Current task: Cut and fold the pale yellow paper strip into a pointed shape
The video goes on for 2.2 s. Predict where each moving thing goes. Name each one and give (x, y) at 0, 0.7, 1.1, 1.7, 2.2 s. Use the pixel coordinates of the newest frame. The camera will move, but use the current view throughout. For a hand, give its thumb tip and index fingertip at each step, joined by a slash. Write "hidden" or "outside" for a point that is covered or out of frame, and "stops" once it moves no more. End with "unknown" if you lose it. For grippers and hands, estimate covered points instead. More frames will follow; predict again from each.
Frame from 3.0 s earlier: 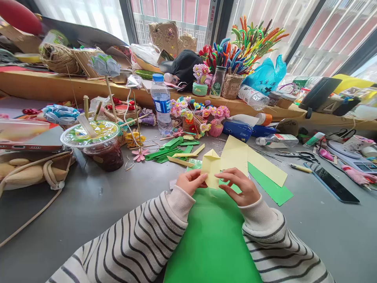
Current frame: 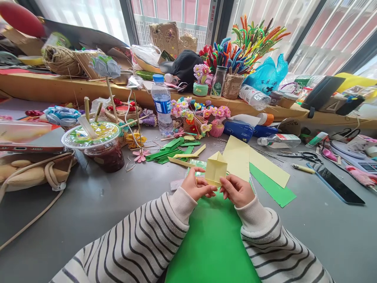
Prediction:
folded pale yellow paper piece: (216, 169) (229, 175) (229, 174) (225, 170) (218, 166)
left hand: (219, 187)/(204, 174) (223, 192)/(216, 198) (219, 185)/(214, 191) (215, 179)/(212, 185) (208, 174)/(204, 180)
right hand: (220, 180)/(223, 188) (218, 183)/(225, 197) (218, 182)/(222, 195) (218, 183)/(219, 191) (235, 173)/(233, 177)

